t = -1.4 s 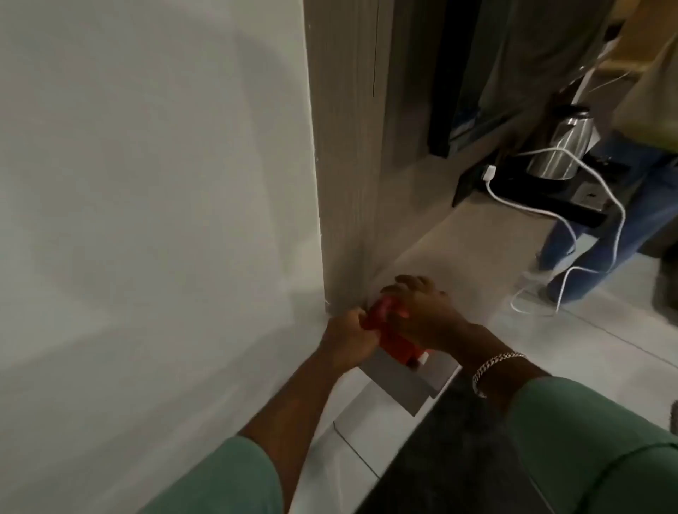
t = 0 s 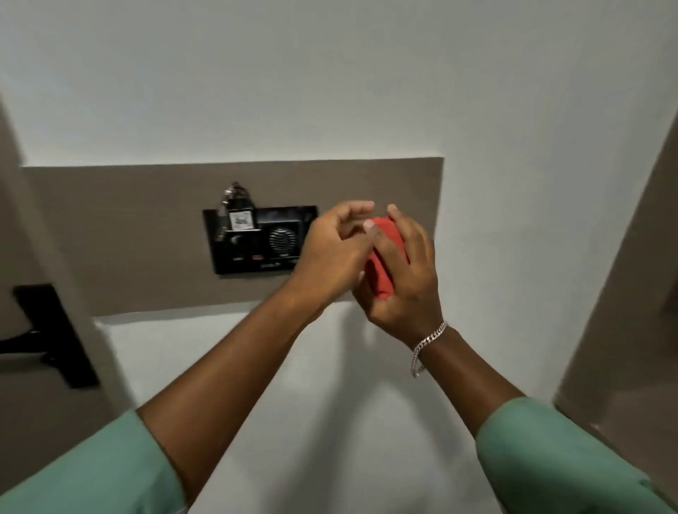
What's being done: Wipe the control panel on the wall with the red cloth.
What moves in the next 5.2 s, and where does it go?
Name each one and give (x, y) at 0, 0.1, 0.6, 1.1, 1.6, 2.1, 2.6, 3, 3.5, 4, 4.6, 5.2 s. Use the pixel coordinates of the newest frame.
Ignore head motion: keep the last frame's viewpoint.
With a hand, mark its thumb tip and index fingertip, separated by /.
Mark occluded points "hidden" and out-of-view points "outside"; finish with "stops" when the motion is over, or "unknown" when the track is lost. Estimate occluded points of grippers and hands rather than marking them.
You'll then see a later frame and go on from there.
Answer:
red cloth: (383, 256) (352, 240) (307, 228) (306, 222) (308, 223) (312, 235) (309, 260) (302, 278) (306, 245) (272, 249) (295, 236) (317, 273)
left hand: (369, 235)/(379, 207) (302, 218)/(317, 177) (190, 232)/(173, 176) (198, 230)/(171, 174) (198, 229)/(170, 173) (199, 229)/(171, 173) (199, 229)/(171, 174) (199, 229)/(169, 173) (199, 231)/(170, 174) (201, 231)/(172, 175) (198, 232)/(171, 176) (293, 291)/(300, 281)
right hand: (360, 271)/(370, 222) (330, 253)/(339, 203) (272, 243)/(285, 202) (271, 239)/(276, 201) (273, 242)/(276, 206) (282, 241)/(306, 202) (281, 256)/(320, 233) (270, 284)/(284, 248) (284, 247)/(298, 207) (237, 268)/(234, 230) (263, 245)/(265, 208) (295, 288)/(290, 254)

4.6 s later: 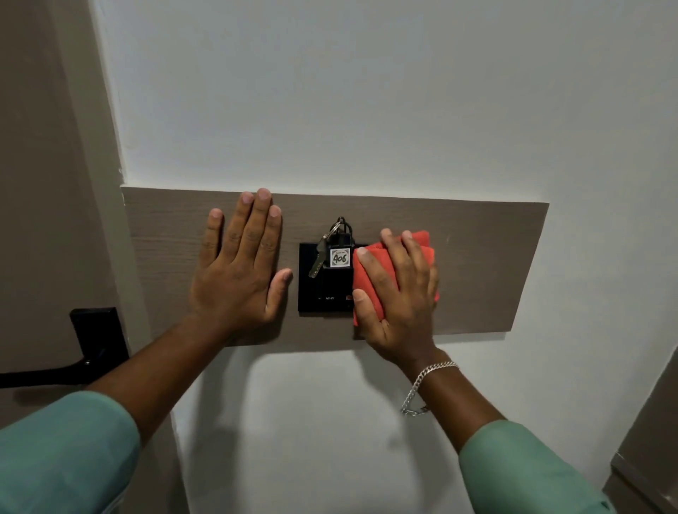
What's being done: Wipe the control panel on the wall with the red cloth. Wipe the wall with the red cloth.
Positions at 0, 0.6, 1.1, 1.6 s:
red cloth: (394, 277) (410, 317) (552, 406) outside
left hand: (284, 264)/(268, 204) (384, 337)/(391, 325) (545, 382)/(547, 383) outside
right hand: (357, 284)/(362, 244) (385, 332)/(381, 294) (560, 390)/(564, 369) outside

